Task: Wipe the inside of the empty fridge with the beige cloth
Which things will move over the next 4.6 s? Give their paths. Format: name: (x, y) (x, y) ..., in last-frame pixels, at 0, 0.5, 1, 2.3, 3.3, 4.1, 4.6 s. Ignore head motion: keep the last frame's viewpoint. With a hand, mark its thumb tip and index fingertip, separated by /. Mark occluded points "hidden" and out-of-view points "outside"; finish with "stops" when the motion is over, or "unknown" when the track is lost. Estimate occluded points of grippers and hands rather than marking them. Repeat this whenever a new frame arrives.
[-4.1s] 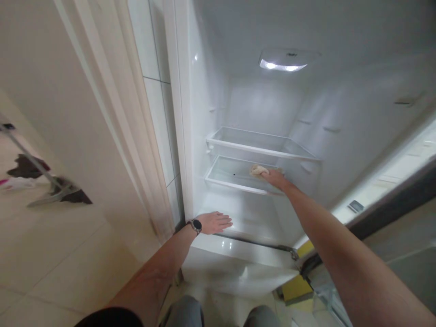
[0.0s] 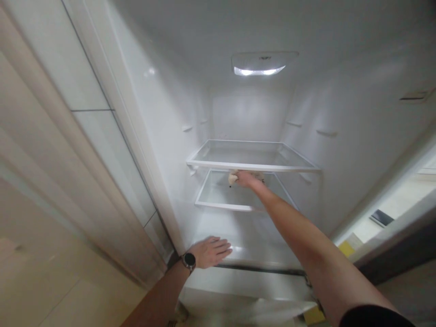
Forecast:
beige cloth: hidden (263, 159) (230, 173) hidden (220, 192) (222, 176) (220, 173)

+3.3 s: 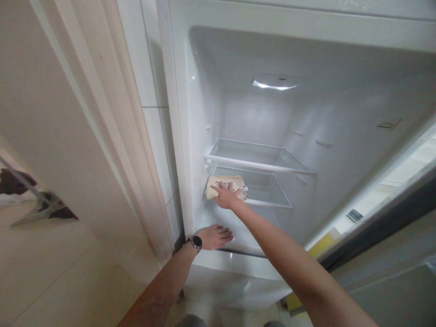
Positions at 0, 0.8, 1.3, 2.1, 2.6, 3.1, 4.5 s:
beige cloth: (225, 186) (226, 173) (225, 170) (225, 182) (240, 189) stops
right hand: (214, 198)/(211, 186) (215, 178)/(215, 172) (217, 171)/(217, 166) (215, 193)/(213, 186) (231, 204)/(229, 190) stops

